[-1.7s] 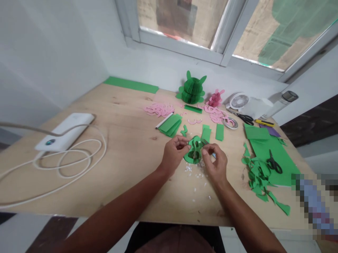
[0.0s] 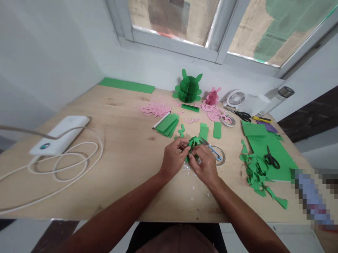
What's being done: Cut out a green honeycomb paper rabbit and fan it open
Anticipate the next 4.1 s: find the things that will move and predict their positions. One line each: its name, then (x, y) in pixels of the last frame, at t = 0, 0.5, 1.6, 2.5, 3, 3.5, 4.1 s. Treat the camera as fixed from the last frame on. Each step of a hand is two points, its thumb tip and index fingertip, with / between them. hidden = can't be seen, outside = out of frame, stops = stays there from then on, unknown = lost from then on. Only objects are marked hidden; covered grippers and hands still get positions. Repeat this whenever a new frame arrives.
right hand: (191, 155)/(190, 158) (191, 156)/(190, 159) (191, 157)/(188, 158) (191, 156)/(187, 158) (189, 158)/(185, 158) (189, 160)/(184, 157) (195, 156)/(190, 150)

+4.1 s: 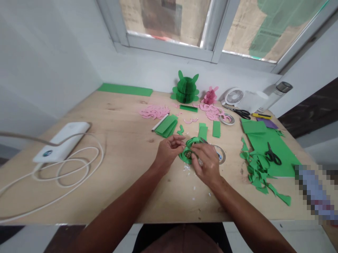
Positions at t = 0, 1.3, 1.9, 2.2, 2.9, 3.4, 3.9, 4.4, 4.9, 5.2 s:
small green honeycomb paper rabbit: (189, 150) (194, 160) (194, 159) (194, 159) (196, 160) (194, 160) stops
left hand: (187, 147)/(185, 140) (192, 155)/(193, 146) stops
right hand: (194, 156)/(189, 150) (196, 150)/(196, 147) (198, 152)/(195, 143) (200, 149)/(195, 142) (198, 147)/(196, 145) (197, 150)/(194, 146) (196, 152)/(194, 147) (199, 147)/(195, 148) (197, 153)/(194, 146) (198, 151)/(194, 146)

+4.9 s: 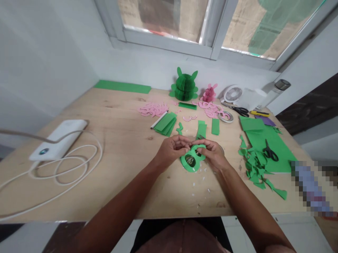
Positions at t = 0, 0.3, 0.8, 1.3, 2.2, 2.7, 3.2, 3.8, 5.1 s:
small green honeycomb paper rabbit: (192, 158) (192, 158) (192, 158) (192, 157) (197, 149) (196, 150) (196, 150) (192, 153) (187, 147)
left hand: (191, 151)/(191, 144) (191, 151)/(191, 144) (190, 151)/(190, 144) (190, 149)/(190, 141) (189, 142)/(189, 138) (188, 145)/(192, 140) (189, 147)/(192, 142) (187, 150)/(188, 141) (186, 144)/(185, 138)
right hand: (196, 150)/(193, 143) (197, 147)/(193, 143) (197, 147)/(193, 142) (195, 150)/(192, 142) (201, 142)/(200, 136) (200, 143)/(199, 135) (200, 143)/(199, 135) (194, 145)/(195, 136) (191, 150)/(192, 155)

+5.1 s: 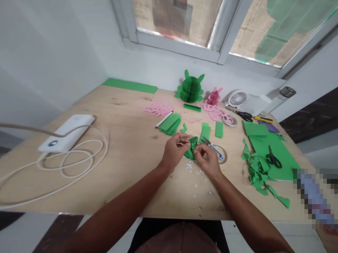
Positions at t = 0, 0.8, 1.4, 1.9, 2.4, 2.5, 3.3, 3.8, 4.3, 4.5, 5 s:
small green honeycomb paper rabbit: (192, 148) (195, 151) (194, 148) (197, 147) (196, 146) stops
left hand: (191, 145)/(189, 138) (192, 147)/(194, 144) (195, 152)/(198, 140) (194, 152)/(200, 147) (195, 152)/(197, 153) (195, 152)/(197, 153) stops
right hand: (195, 152)/(196, 156) (198, 146)/(200, 151) (200, 145)/(200, 150) (202, 144)/(202, 148) (198, 148)/(201, 148) (198, 148)/(201, 147) (198, 150)/(198, 141) stops

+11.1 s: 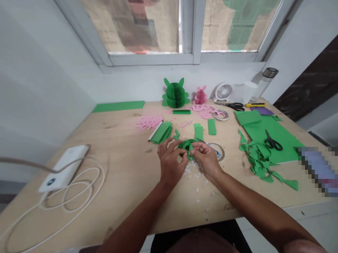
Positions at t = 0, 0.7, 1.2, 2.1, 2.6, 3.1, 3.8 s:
small green honeycomb paper rabbit: (187, 148) (190, 145) (190, 145) (187, 147) (187, 150) (189, 154) (191, 156)
left hand: (184, 153)/(186, 156) (184, 154)/(186, 157) (184, 151)/(180, 136) (188, 154)/(187, 139) (188, 156)/(189, 140) (187, 154)/(192, 144) (189, 155)/(193, 145)
right hand: (190, 151)/(193, 146) (196, 146)/(198, 141) (196, 145)/(199, 140) (193, 147)/(195, 140) (194, 149)/(189, 147) (194, 149)/(191, 150) (194, 149)/(192, 150)

